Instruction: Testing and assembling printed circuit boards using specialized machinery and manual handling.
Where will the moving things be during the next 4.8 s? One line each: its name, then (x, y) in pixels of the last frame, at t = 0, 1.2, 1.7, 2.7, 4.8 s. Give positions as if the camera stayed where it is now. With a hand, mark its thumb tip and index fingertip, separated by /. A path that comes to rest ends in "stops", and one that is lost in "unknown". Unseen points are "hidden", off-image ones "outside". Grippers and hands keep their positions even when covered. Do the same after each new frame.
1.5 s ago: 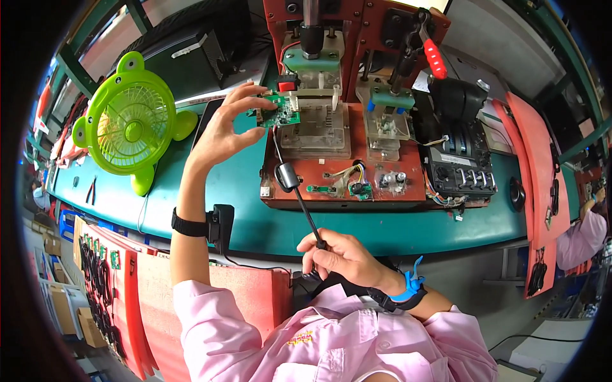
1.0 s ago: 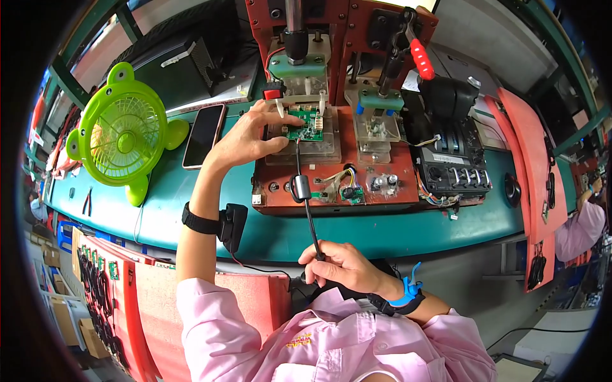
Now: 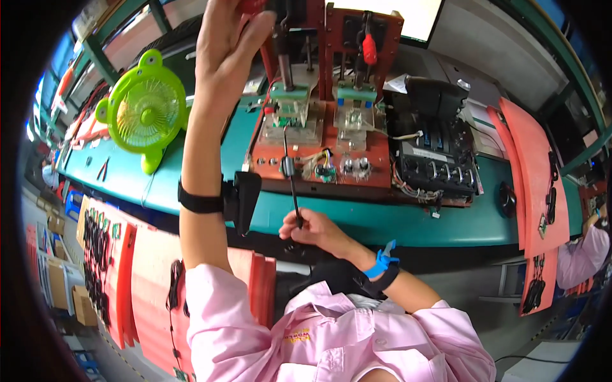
green circuit board with black USB cable: (295, 201) (296, 226) (289, 227) (250, 229) (283, 219)
toggle clamp lever with red handle: (252, 6) hidden hidden (215, 10) outside
left hand: outside (247, 218)/(242, 213) (248, 192)/(237, 190) (198, 198)/(213, 202) outside
right hand: (292, 234)/(285, 223) (297, 223)/(288, 222) (311, 222)/(305, 226) (264, 235)/(262, 230) (306, 260)/(285, 227)

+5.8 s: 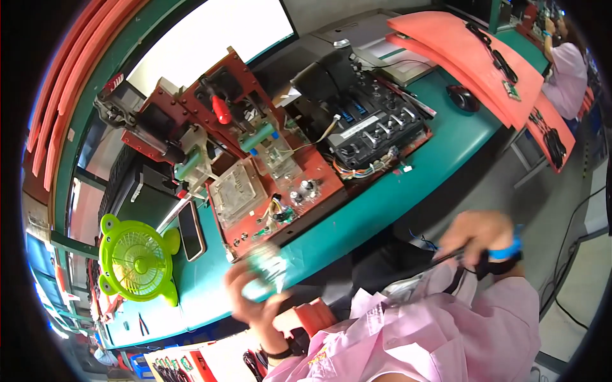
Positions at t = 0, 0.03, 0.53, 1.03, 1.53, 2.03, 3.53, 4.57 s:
green circuit board with black USB cable: (402, 267) (416, 261) (502, 41) (393, 56) stops
green circuit board with black USB cable: hidden hidden hidden hidden hidden hidden (374, 273) (280, 258)
left hand: (288, 288)/(256, 275) (312, 281)/(282, 260) (393, 210)/(388, 208) (392, 212)/(386, 214) (389, 215)/(384, 217) (386, 214)/(381, 217) (360, 242)/(345, 228) (235, 205)/(234, 178)
right hand: (466, 282)/(432, 267) (496, 266)/(461, 251) outside (467, 19)/(468, 22) (502, 74)/(507, 68) (498, 73)/(505, 77) (392, 297)/(384, 293) (294, 289)/(271, 278)

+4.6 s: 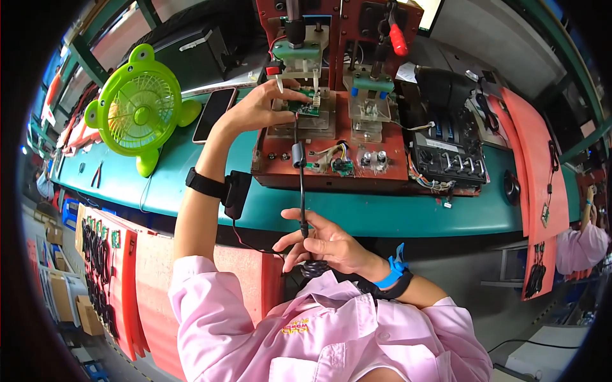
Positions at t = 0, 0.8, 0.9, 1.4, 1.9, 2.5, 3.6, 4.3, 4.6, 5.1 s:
green circuit board with black USB cable: (302, 201) (298, 208) (296, 211) (307, 228) (316, 238) (284, 237) (284, 235) (278, 232) (286, 226) (293, 227)
right hand: (306, 241)/(280, 215) (311, 272)/(297, 241) (312, 278)/(308, 249) (310, 278)/(310, 249) (314, 251)/(298, 241) (285, 237)/(270, 231) (266, 257)/(256, 236) (260, 250)/(257, 238) (292, 205)/(287, 203) (298, 203)/(292, 207)

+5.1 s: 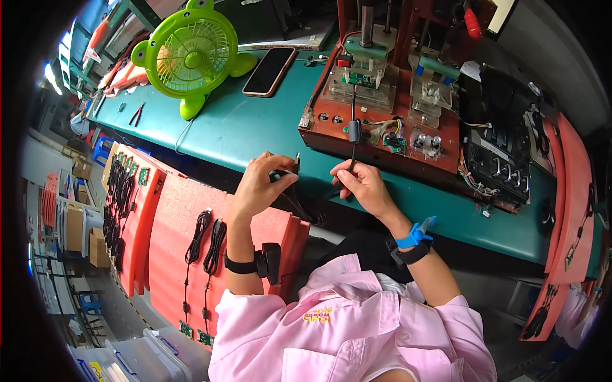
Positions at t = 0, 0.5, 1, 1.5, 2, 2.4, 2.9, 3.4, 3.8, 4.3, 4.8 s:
green circuit board with black USB cable: (330, 196) (331, 191) (319, 197) (313, 188) stops
left hand: (294, 175)/(292, 160) (303, 150)/(292, 151) (289, 140)/(276, 137) (251, 133)/(277, 155) (289, 117)/(277, 119) (318, 108)/(309, 109) (313, 118)/(313, 114) (312, 118)/(311, 114) (314, 109)/(303, 110) (359, 205)/(352, 208) (418, 203)/(402, 204)
right hand: (340, 172)/(333, 175) (339, 171)/(333, 174) (337, 186)/(319, 190) (307, 166)/(298, 168) (367, 179)/(352, 184) (370, 181)/(373, 185) (366, 194)/(368, 195) unknown

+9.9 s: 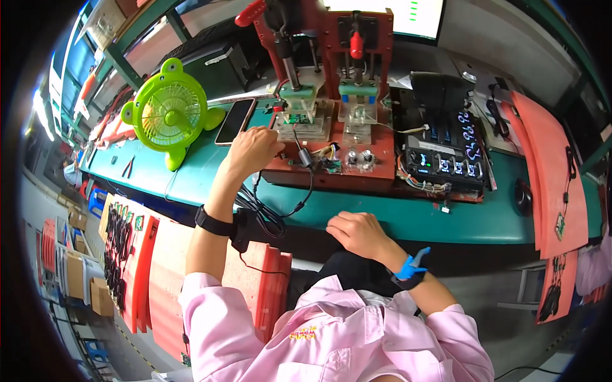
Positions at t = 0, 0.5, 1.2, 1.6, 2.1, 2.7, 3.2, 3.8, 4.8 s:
left hand: (278, 147)/(267, 148) (272, 159)/(268, 157) (281, 156)/(274, 156) (280, 162)/(276, 158) (277, 170)/(272, 162) (281, 180)/(279, 158) (279, 169)/(295, 149) (298, 187)/(303, 160) (330, 162)/(327, 156)

